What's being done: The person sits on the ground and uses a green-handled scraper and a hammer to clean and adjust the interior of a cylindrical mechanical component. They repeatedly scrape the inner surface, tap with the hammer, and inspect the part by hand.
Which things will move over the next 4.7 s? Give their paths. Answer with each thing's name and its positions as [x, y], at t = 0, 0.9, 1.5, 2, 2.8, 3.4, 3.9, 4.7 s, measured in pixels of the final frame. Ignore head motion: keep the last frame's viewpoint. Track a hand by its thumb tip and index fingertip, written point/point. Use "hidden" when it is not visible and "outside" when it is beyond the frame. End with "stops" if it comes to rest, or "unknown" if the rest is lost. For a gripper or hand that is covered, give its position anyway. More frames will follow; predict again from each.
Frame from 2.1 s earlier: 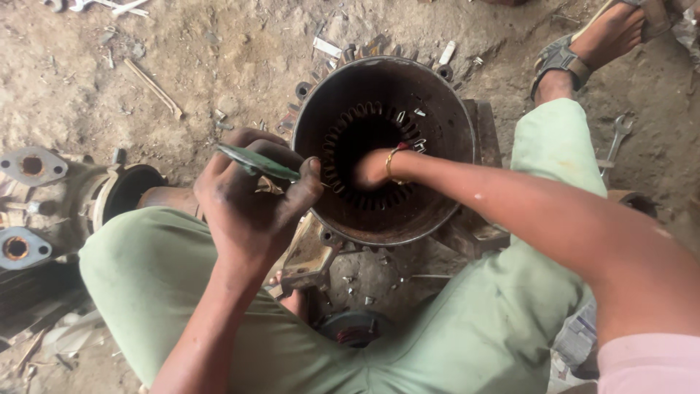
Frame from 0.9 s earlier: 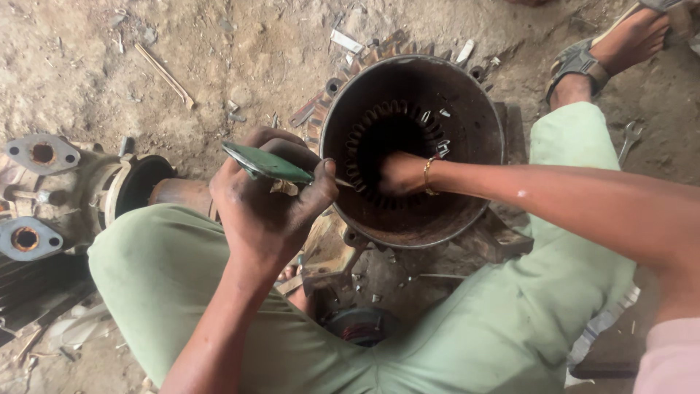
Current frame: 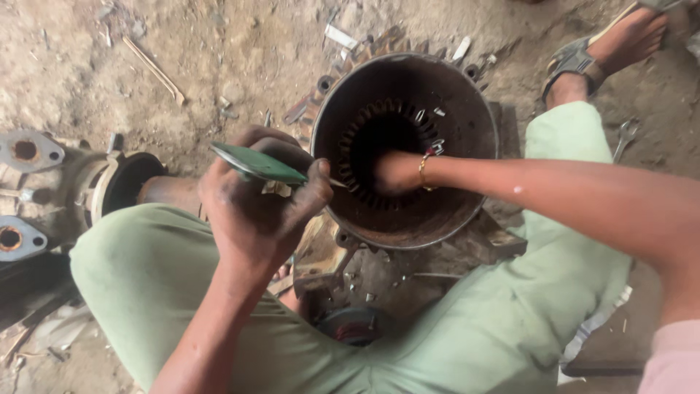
green-handled scraper blade: [278, 171] [276, 176] [274, 177] [271, 175] [290, 193] [345, 195] [348, 211] [338, 180]
left hand: [328, 165]/[310, 165] [321, 172]/[300, 170] [315, 175]/[296, 168] [316, 171]/[298, 169] [337, 191]/[320, 186] [395, 182]/[370, 181] [388, 204]/[377, 202] [362, 212]/[343, 177]
right hand: [373, 192]/[382, 187] [374, 176]/[371, 174] [375, 165]/[368, 162] [367, 161]/[357, 155] [489, 114]/[489, 97] [562, 132]/[576, 98] [498, 165]/[502, 151] [359, 182]/[349, 181]

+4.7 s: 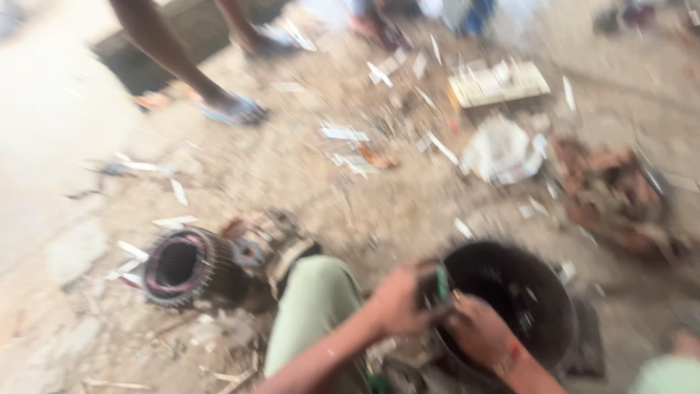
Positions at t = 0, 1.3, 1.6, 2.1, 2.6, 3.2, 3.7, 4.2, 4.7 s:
green-handled scraper blade: [442, 285] [436, 270] [438, 283] [439, 276] [445, 282] [452, 280] [455, 276] [434, 286] [420, 297]
left hand: [450, 310]/[445, 286] [446, 284]/[445, 255] [446, 298]/[441, 283] [447, 294]/[442, 279] [450, 304]/[446, 271] [456, 300]/[454, 268] [455, 298]/[449, 266] [440, 307]/[437, 278] [436, 313]/[432, 303]
right hand: [450, 317]/[442, 313] [442, 295]/[446, 296] [452, 322]/[457, 322] [456, 333]/[466, 333] [464, 332]/[462, 329] [474, 336]/[479, 334] [462, 344]/[462, 341] [468, 339]/[473, 340] [483, 343]/[472, 331]

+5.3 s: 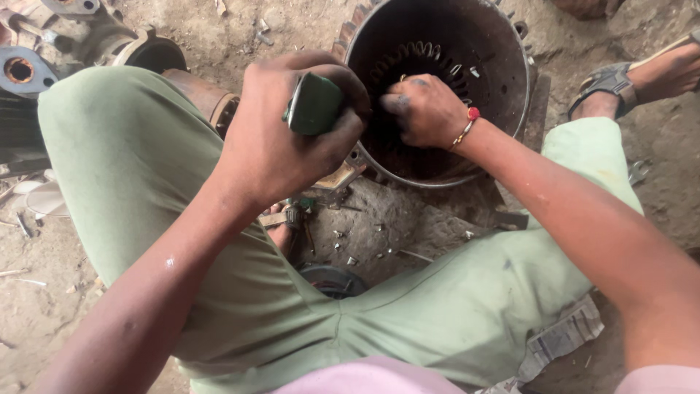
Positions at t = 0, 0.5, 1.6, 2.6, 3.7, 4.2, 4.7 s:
green-handled scraper blade: [317, 105] [321, 122] [285, 139] [289, 133] [274, 107] [206, 77] [202, 59]
left hand: [354, 119]/[357, 104] [350, 120]/[364, 109] [316, 124]/[326, 114] [317, 114]/[327, 104] [303, 94]/[311, 85] [249, 66]/[260, 54] [245, 42]/[251, 25]
right hand: [403, 123]/[397, 112] [403, 118]/[389, 112] [403, 111]/[383, 99] [399, 130]/[404, 115] [404, 129]/[402, 113] [414, 127]/[413, 116] [403, 112]/[409, 110]

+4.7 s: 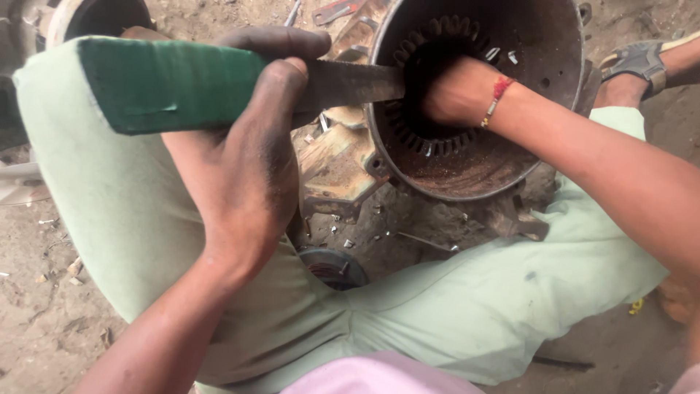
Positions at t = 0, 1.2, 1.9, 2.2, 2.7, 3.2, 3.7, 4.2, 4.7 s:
green-handled scraper blade: [235, 85] [253, 76] [244, 81] [318, 133] [376, 187] [405, 159] [427, 113] [442, 103] [438, 109]
left hand: [292, 62]/[301, 39] [297, 55]/[314, 51] [293, 57]/[302, 40] [365, 105]/[387, 80] [421, 155]/[448, 137] [449, 141]/[476, 126] [457, 129]/[468, 114] [478, 133]/[476, 124] [457, 135]/[451, 120]
right hand: [423, 97]/[428, 94] [406, 100]/[407, 94] [418, 116]/[426, 115] [416, 104]/[414, 98] [409, 110]/[415, 111] [433, 95]/[427, 94] [530, 85]/[531, 69] [615, 331]/[592, 321] [320, 196]/[322, 195]

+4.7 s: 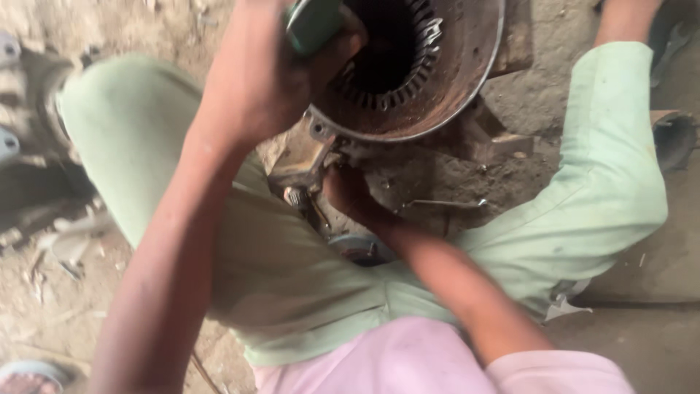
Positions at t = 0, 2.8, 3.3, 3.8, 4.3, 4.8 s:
green-handled scraper blade: [319, 26] hidden [324, 45] [394, 46] [404, 35] [403, 37]
right hand: [325, 177]/[328, 176] [457, 337]/[472, 338] [535, 265]/[555, 255] outside [618, 147]/[586, 146] [483, 133]/[488, 135]

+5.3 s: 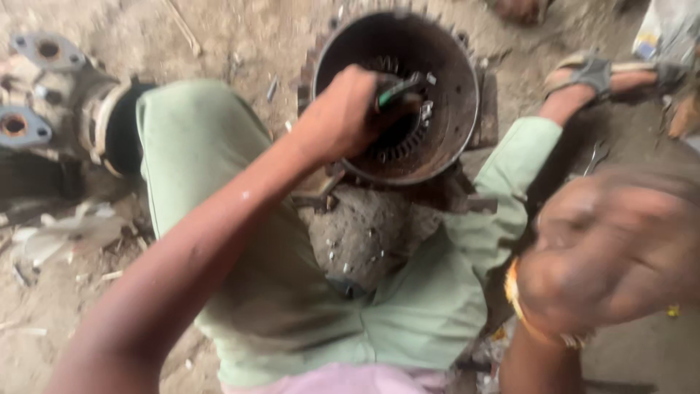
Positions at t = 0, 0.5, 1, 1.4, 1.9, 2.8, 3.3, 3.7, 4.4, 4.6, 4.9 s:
green-handled scraper blade: [396, 93] [389, 93] [382, 96] [377, 89] [326, 44] [353, 54] [372, 67] [375, 71] [377, 87] [348, 58] [354, 34]
green-handled screwdriver: [683, 92] [689, 79] [470, 73] [659, 90] [548, 142] [373, 10] [414, 43] [418, 47] [424, 54] [578, 16] hidden
left hand: [412, 105]/[398, 102] [410, 98]/[395, 101] [405, 105]/[396, 104] [411, 105]/[396, 105] [383, 54]/[367, 56] [395, 69]/[384, 67] [408, 83]/[393, 80] [406, 81]/[389, 82] [408, 99]/[396, 98] [395, 71]/[379, 72] [398, 46]/[378, 62]
right hand: [469, 171]/[469, 168] [449, 169]/[449, 165] [460, 125]/[456, 135] [597, 129]/[554, 164] [541, 179]/[517, 201] [402, 69]/[428, 77] [422, 104]/[432, 102] [435, 124]/[435, 112] [456, 81]/[453, 93] [555, 85]/[527, 111] [538, 48]/[511, 93]

